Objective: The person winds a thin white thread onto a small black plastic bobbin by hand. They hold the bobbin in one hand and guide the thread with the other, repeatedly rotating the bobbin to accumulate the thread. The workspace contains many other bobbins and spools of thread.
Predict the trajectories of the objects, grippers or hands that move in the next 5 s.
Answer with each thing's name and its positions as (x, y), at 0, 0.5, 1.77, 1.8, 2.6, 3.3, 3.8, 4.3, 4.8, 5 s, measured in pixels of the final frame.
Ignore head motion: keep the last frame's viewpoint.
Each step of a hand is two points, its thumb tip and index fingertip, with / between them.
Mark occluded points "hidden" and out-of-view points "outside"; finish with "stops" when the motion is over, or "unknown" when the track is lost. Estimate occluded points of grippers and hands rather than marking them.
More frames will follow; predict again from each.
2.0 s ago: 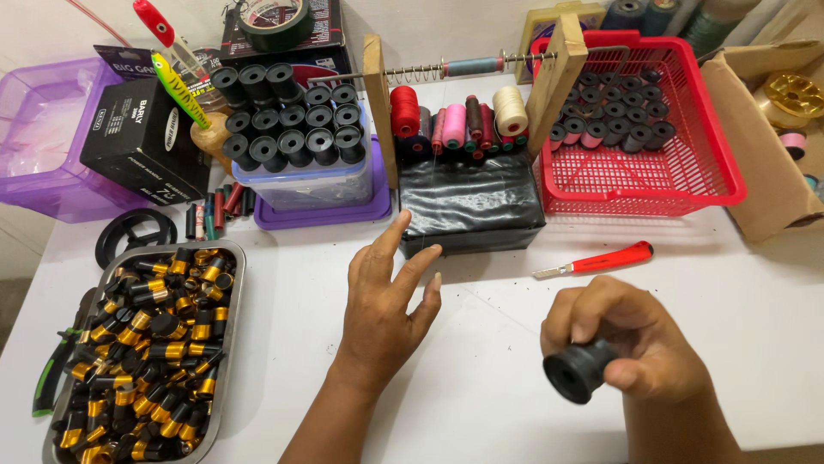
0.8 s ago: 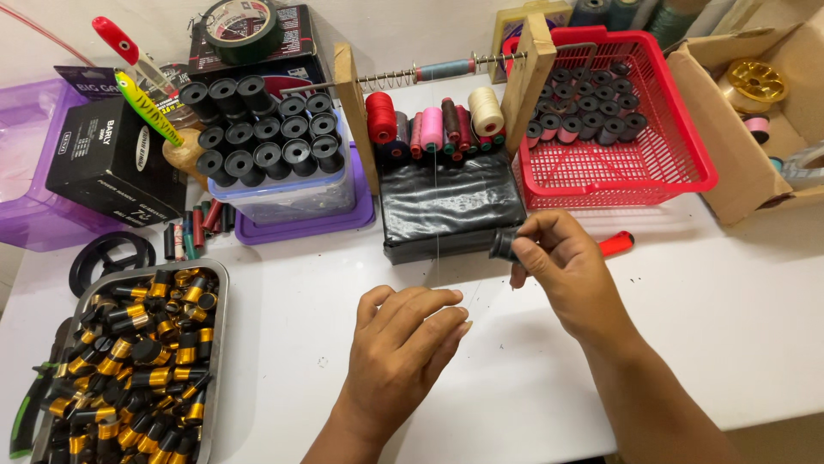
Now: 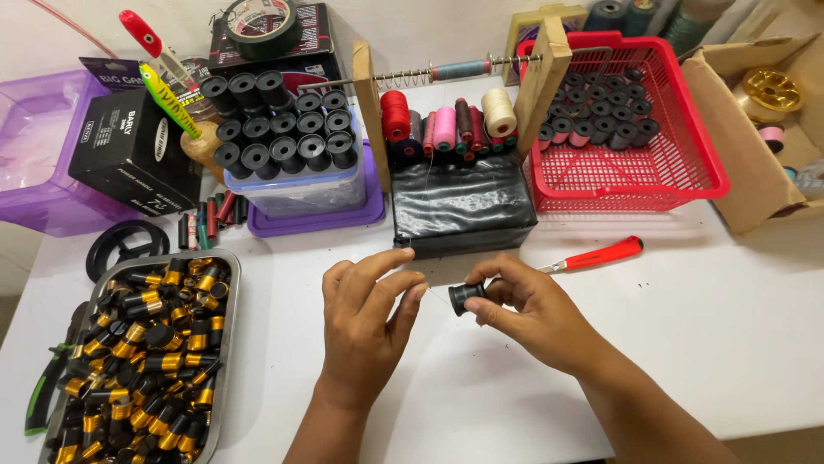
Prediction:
small black plastic bobbin: (466, 298) (467, 341) (563, 229) (561, 227) (472, 293) (522, 369) (642, 355) (583, 242) (520, 256) (505, 267)
thin white thread: (439, 294) (436, 308) (508, 291) (509, 291) (445, 291) (466, 294) (545, 298) (518, 301) (498, 326) (485, 311)
left hand: (418, 284)/(419, 281) (416, 278)/(411, 278) (482, 318)/(482, 311) (483, 319)/(484, 312) (420, 270)/(423, 271) (424, 219)/(422, 222) (481, 281)/(453, 264) (484, 363)/(483, 351) (486, 387)/(485, 390) (470, 342)/(469, 347)
right hand: (469, 305)/(470, 290) (479, 351)/(473, 333) (587, 227)/(582, 216) (584, 225)/(580, 215) (478, 303)/(478, 281) (535, 385)/(529, 354) (678, 375)/(664, 331) (603, 255)/(601, 227) (525, 267)/(531, 246) (513, 282)/(513, 257)

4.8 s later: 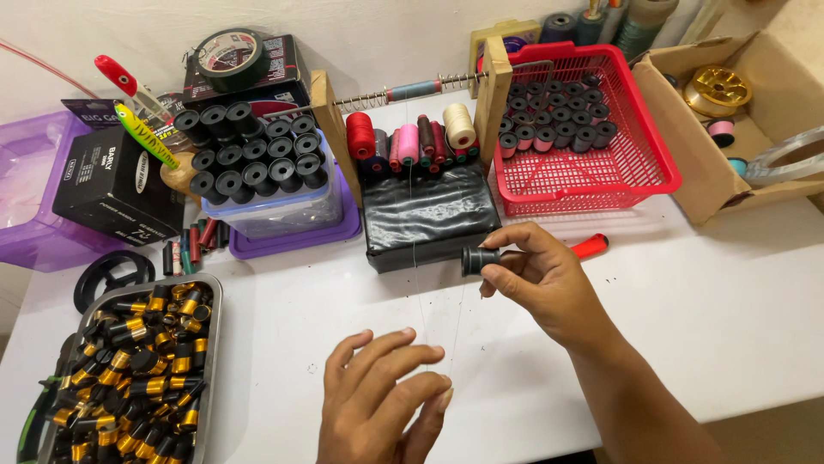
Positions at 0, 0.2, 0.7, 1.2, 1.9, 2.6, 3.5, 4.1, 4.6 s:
small black plastic bobbin: (480, 260) (466, 272) (460, 297) (470, 320) (572, 275) (510, 250) (455, 297) (472, 341) (542, 327)
thin white thread: (458, 329) (442, 315) (423, 266) (425, 272) (479, 289) (472, 308) (424, 268) (423, 281) (479, 292)
left hand: (442, 386)/(442, 390) (417, 345)/(418, 349) (396, 227)/(394, 227) (391, 227)/(392, 227) (450, 305)/(443, 307) (455, 362)/(455, 363) (400, 231)/(400, 229) (391, 236)/(395, 238) (422, 274)/(428, 274)
right hand: (485, 271)/(490, 251) (474, 286)/(473, 262) (473, 304)/(465, 281) (485, 334)/(481, 310) (604, 285)/(596, 253) (525, 251)/(524, 235) (465, 308)/(460, 288) (485, 357)/(479, 331) (568, 344)/(560, 308)

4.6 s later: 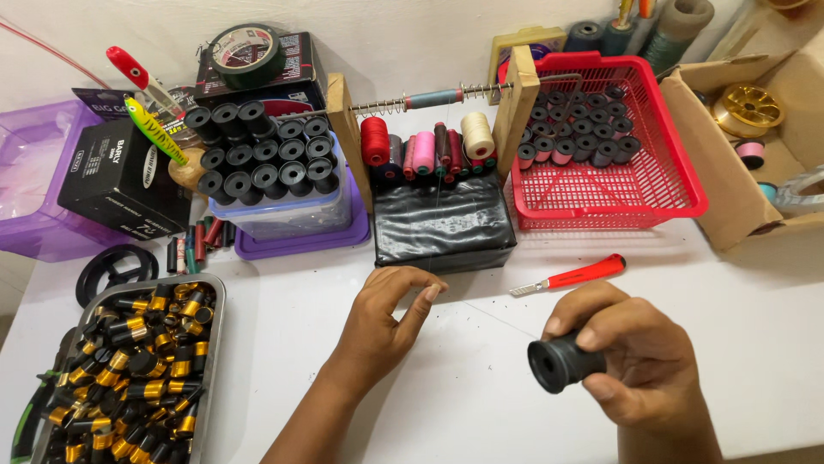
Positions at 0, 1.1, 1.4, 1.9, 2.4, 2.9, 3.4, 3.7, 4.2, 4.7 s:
small black plastic bobbin: (564, 362) (485, 275) (447, 316) (442, 365) (521, 404) (550, 312) (536, 252) (526, 251) (506, 259) (476, 275)
thin white thread: (496, 317) (450, 313) (415, 313) (407, 327) (457, 355) (487, 311) (485, 318) (479, 320) (466, 316) (445, 313)
left hand: (435, 291)/(441, 291) (430, 339)/(425, 336) (385, 303)/(383, 299) (380, 284)/(381, 282) (416, 330)/(394, 320) (470, 348)/(450, 329) (477, 353)/(463, 352) (467, 351)/(455, 355) (445, 346)/(437, 356) (420, 333)/(417, 343)
right hand: (592, 384)/(585, 343) (488, 284)/(492, 261) (451, 331)/(447, 306) (450, 381)/(438, 354) (548, 420)/(530, 385) (579, 326)/(566, 291) (554, 260)/(552, 239) (541, 257)/(539, 240) (514, 263)/(511, 246) (482, 285)/(483, 264)

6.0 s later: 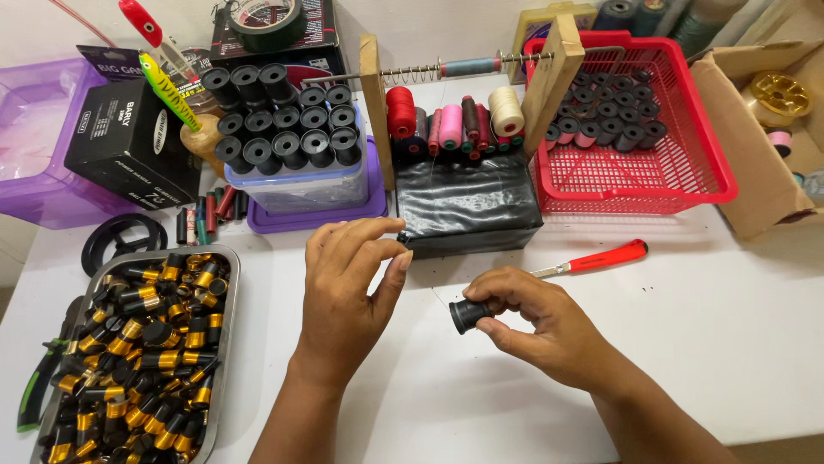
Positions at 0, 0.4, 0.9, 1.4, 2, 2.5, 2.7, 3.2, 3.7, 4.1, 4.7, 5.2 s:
small black plastic bobbin: (471, 313) (475, 331) (568, 353) (609, 281) (564, 223) (514, 243) (493, 257) (456, 303) (474, 357) (572, 381) (579, 251) (534, 238)
thin white thread: (436, 293) (438, 298) (493, 307) (505, 280) (500, 292) (473, 288) (462, 292) (423, 288) (427, 303) (485, 325) (511, 289) (503, 283)
left hand: (405, 254)/(403, 257) (405, 249)/(402, 251) (424, 261)/(416, 268) (469, 315)/(464, 276) (477, 338)/(470, 329) (456, 322)/(451, 323) (439, 312)/(436, 313) (394, 265)/(396, 263) (393, 252)/(388, 252) (431, 283)/(423, 285) (503, 337)/(490, 313) (489, 327)/(484, 332)
right hand: (482, 324)/(470, 301) (490, 341)/(476, 320) (601, 351)/(578, 336) (644, 275)/(620, 256) (588, 223)/(575, 213) (521, 244)/(522, 232) (498, 259)/(501, 246) (463, 314)/(461, 293) (485, 369)/(478, 343) (607, 385)/(579, 353) (607, 253)/(589, 234) (549, 236)/(546, 225)

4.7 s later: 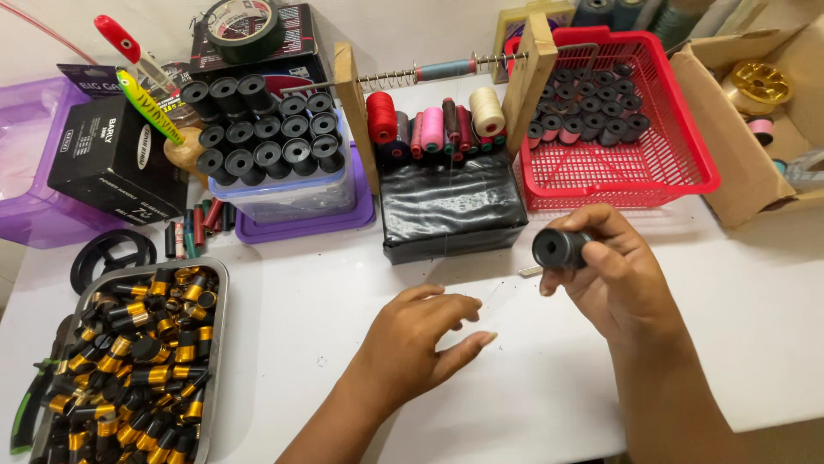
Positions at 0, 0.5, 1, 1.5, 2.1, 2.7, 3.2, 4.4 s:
small black plastic bobbin: (560, 249) (519, 237) (460, 284) (448, 317) (536, 368) (563, 265) (526, 229) (445, 319)
thin white thread: (496, 289) (489, 283) (430, 290) (413, 300) (463, 326) (491, 278) (491, 282) (411, 298)
left hand: (490, 337)/(476, 314) (475, 328)/(470, 334) (406, 290)/(407, 292) (385, 271)/(382, 272) (417, 295)/(404, 298) (472, 326)/(456, 304) (474, 334)/(469, 329) (382, 271)/(381, 271)
right hand: (587, 249)/(570, 231) (533, 234)/(530, 223) (467, 290)/(466, 268) (457, 331)/(447, 306) (567, 372)/(538, 343) (592, 271)/(567, 246) (542, 232)/(534, 218) (455, 334)/(443, 310)

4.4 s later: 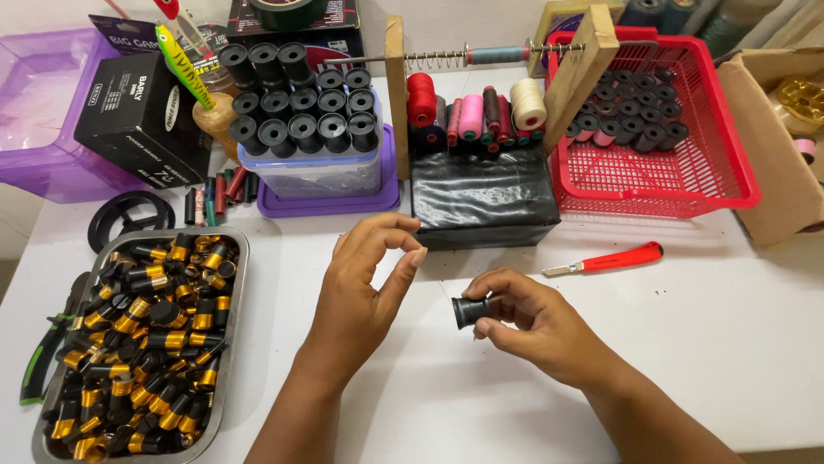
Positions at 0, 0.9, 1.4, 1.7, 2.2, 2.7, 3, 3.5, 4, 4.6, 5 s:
small black plastic bobbin: (471, 311) (594, 340) (575, 239) (553, 233) (496, 268) (475, 300) (475, 312) (491, 341) (539, 318) (541, 249) (507, 262)
thin white thread: (442, 285) (518, 305) (518, 294) (503, 294) (473, 287) (446, 285) (446, 288) (454, 298) (494, 294) (512, 289) (490, 286)
left hand: (418, 255)/(416, 254) (474, 301)/(452, 294) (493, 334)/(491, 295) (495, 345)/(496, 324) (461, 301)/(460, 303) (425, 264)/(425, 263) (424, 259)/(417, 261) (434, 263)/(423, 267) (469, 285)/(453, 289) (506, 313)/(488, 311) (484, 297)/(479, 295)
right hand: (481, 326)/(470, 301) (628, 346)/(605, 316) (599, 245)/(589, 225) (569, 237)/(563, 223) (502, 277)/(500, 259) (485, 309)/(477, 295) (487, 323)/(474, 301) (506, 353)/(498, 333) (565, 331)/(557, 303) (562, 247)/(554, 237) (517, 264)/(518, 254)

